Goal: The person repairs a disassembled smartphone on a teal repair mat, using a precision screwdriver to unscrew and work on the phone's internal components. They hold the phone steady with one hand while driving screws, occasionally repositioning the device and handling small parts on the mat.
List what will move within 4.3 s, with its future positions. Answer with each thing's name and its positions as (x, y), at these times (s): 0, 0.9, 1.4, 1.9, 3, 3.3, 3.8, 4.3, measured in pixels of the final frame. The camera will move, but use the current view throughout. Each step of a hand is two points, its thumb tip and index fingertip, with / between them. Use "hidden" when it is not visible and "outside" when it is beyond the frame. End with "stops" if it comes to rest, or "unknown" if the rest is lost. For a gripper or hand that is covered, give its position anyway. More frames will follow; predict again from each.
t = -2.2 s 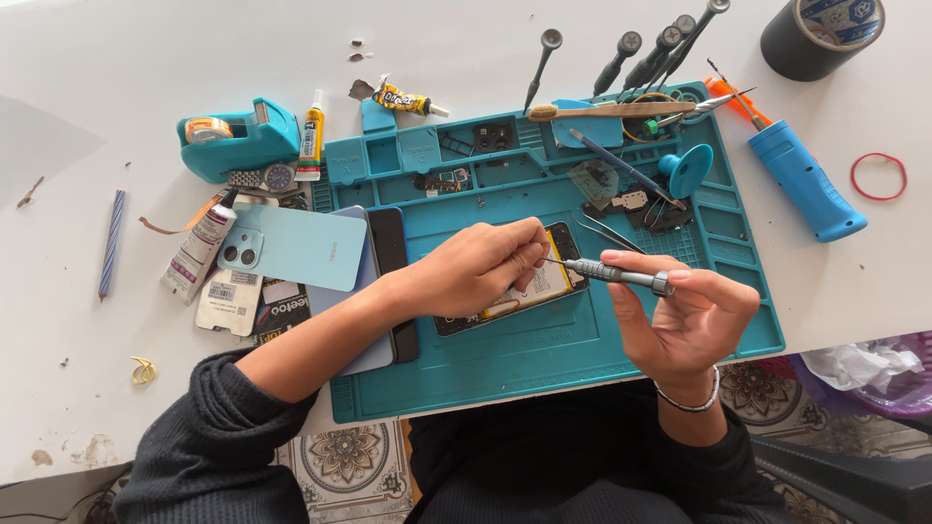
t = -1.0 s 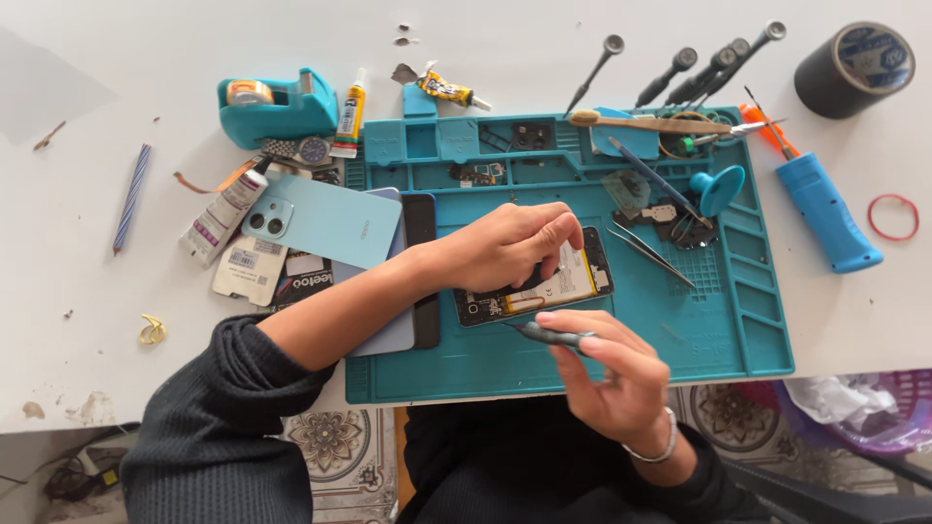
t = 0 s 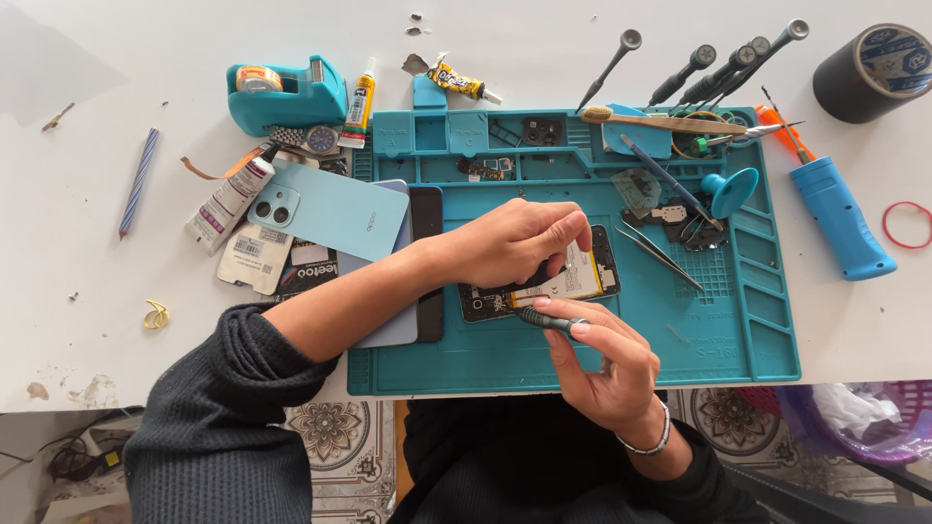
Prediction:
gray precision screwdriver: (546, 319) (551, 322) (551, 319) (548, 316) (527, 319) stops
left hand: (578, 217)/(580, 249) (579, 219)/(580, 249) (578, 218)/(579, 248) (578, 218)/(577, 248) (581, 219)/(581, 249) (582, 219)/(581, 249) (578, 222)/(579, 253) (539, 183)/(537, 176)
right hand: (548, 329)/(580, 320) (550, 331)/(586, 322) (552, 330)/(584, 316) (547, 330)/(578, 312) (516, 332)/(530, 314) (522, 328)/(532, 309) (509, 346)/(523, 320) (508, 343)/(518, 311)

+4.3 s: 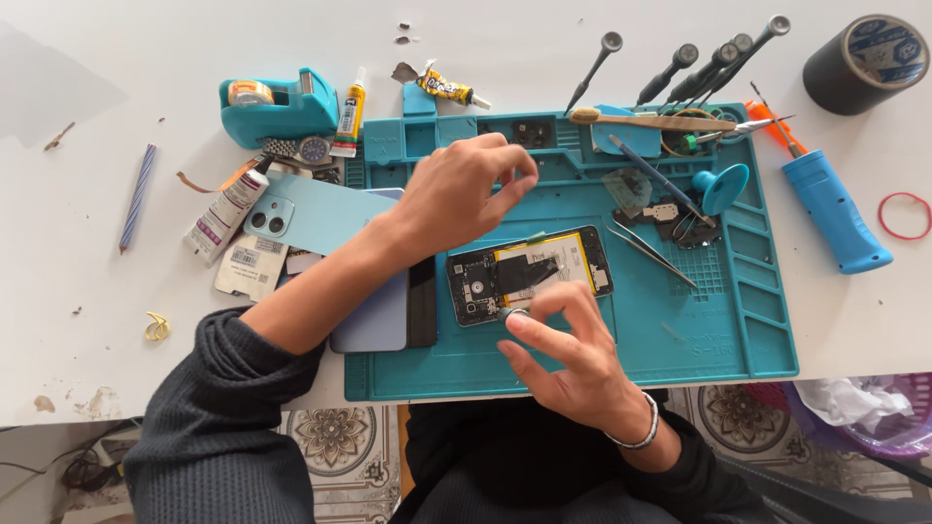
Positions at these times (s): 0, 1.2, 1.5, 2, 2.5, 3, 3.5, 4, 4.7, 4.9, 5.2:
gray precision screwdriver: (514, 314) (516, 316) (513, 323) (532, 313) (569, 234) (565, 191) (573, 191) (573, 195) (575, 194) (578, 189) (572, 198)
left hand: (526, 184)/(525, 178) (532, 190)/(508, 182) (533, 196)/(509, 185) (539, 196)/(533, 191) (503, 197)/(505, 203) (490, 179)/(494, 192) (498, 179)/(499, 192) (500, 179)/(502, 194) (505, 190)/(505, 199) (506, 199)/(507, 207) (507, 223)/(512, 223)
right hand: (501, 344)/(507, 312) (515, 332)/(515, 317) (513, 342)/(511, 331) (520, 324)/(558, 305) (609, 268)/(630, 248) (579, 204)/(608, 187) (583, 202)/(612, 185) (582, 200)/(608, 187) (577, 198)/(602, 179) (588, 185)/(605, 164) (580, 195)/(605, 158)

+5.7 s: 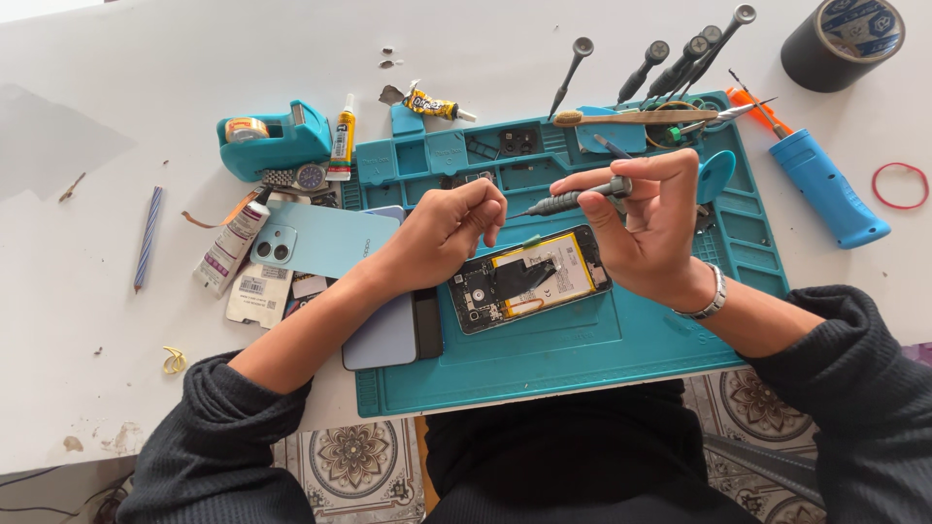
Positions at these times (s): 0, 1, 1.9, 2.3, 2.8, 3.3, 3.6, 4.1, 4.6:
gray precision screwdriver: (574, 199) (567, 199) (531, 245) (525, 250) (524, 250) (499, 252) (500, 249) (496, 248) (493, 252)
left hand: (497, 207)/(493, 227) (500, 210)/(496, 225) (486, 184)/(502, 204) (487, 188)/(503, 210) (487, 187)/(503, 212) (487, 189)/(503, 212) (488, 187)/(505, 215) (487, 185)/(503, 212) (480, 179)/(497, 206)
right hand: (587, 199)/(621, 170) (583, 200)/(615, 171) (535, 250)/(558, 220) (526, 257)/(548, 228) (521, 257)/(540, 227) (506, 271)/(503, 237) (505, 272)/(506, 234) (506, 282)/(497, 238) (509, 284)/(490, 241)

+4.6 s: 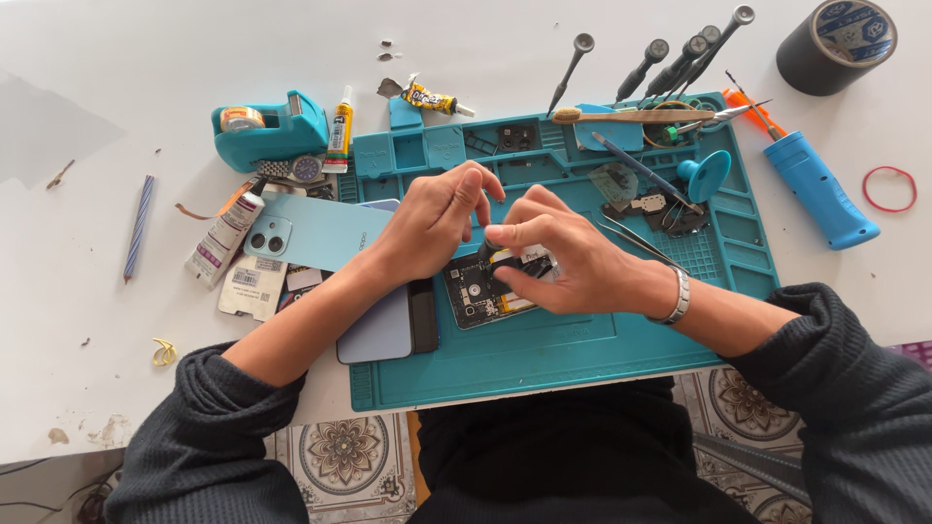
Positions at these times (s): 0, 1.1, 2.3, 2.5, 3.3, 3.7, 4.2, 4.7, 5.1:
gray precision screwdriver: (489, 246) (488, 248) (490, 245) (486, 251) (489, 245) (498, 238) (538, 190) stops
left hand: (477, 173)/(493, 201) (474, 167)/(488, 187) (485, 217)/(492, 204) (484, 215)/(482, 209) (486, 198)/(475, 192) (490, 194)/(477, 194) (482, 185)/(478, 194) (479, 195)/(479, 198) (481, 197)/(479, 200)
right hand: (504, 279)/(486, 235) (502, 273)/(489, 238) (501, 283)/(492, 234) (496, 270)/(490, 238) (494, 271)/(492, 233) (500, 260)/(504, 218) (539, 207)/(575, 168) (546, 200)/(585, 169) (544, 201)/(584, 171)

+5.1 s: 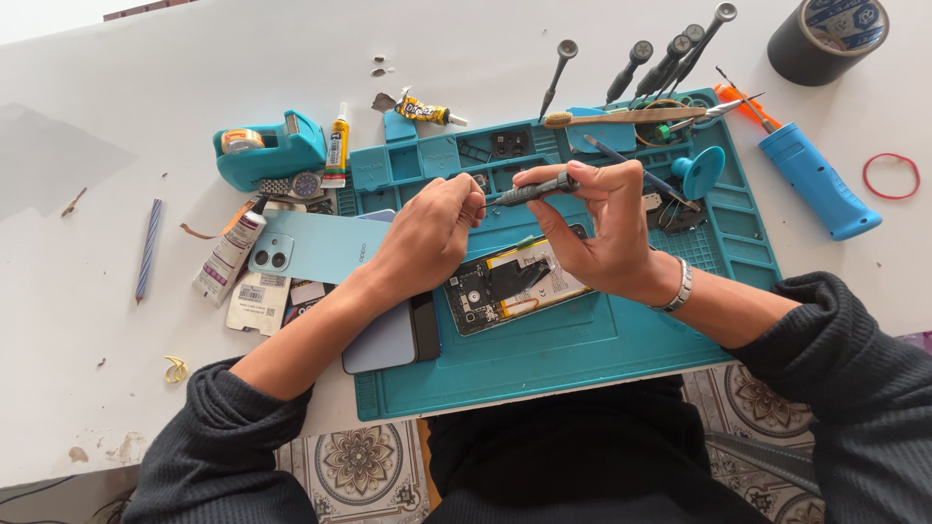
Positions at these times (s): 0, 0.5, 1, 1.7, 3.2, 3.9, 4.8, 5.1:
gray precision screwdriver: (530, 191) (529, 192) (514, 236) (505, 257) (498, 272) (490, 283) (487, 289) (509, 231)
left hand: (474, 205)/(473, 208) (476, 205)/(471, 214) (474, 194)/(485, 203) (482, 197)/(488, 206) (487, 196)/(490, 203) (487, 199)/(488, 210) (490, 202)/(488, 216) (483, 209)/(486, 201)
right hand: (535, 207)/(571, 176) (534, 207)/(568, 178) (515, 253)/(530, 213) (506, 277)/(512, 236) (505, 303)/(483, 266) (510, 300)/(478, 278) (494, 304)/(477, 280) (511, 245)/(523, 210)

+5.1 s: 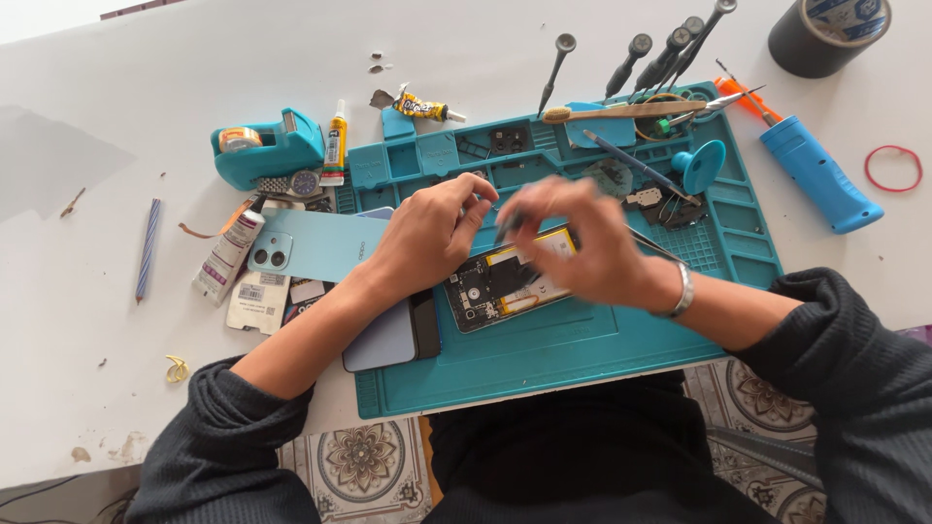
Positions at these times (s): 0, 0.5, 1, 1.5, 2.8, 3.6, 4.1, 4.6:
gray precision screwdriver: (510, 227) (537, 173) (523, 189) (526, 187) (536, 180) (534, 185) (532, 190) (492, 290)
left hand: (484, 205)/(486, 197) (492, 227)/(485, 205) (491, 229)/(483, 211) (492, 226)/(484, 212) (494, 222)/(482, 213) (495, 224)/(483, 214) (505, 217)/(481, 212) (472, 190)/(471, 204)
right hand: (512, 241)/(524, 206) (541, 185)/(558, 144) (524, 204)/(539, 166) (528, 201)/(547, 161) (537, 195)/(556, 154) (538, 202)/(555, 163) (533, 207)/(552, 159) (505, 303)/(502, 272)

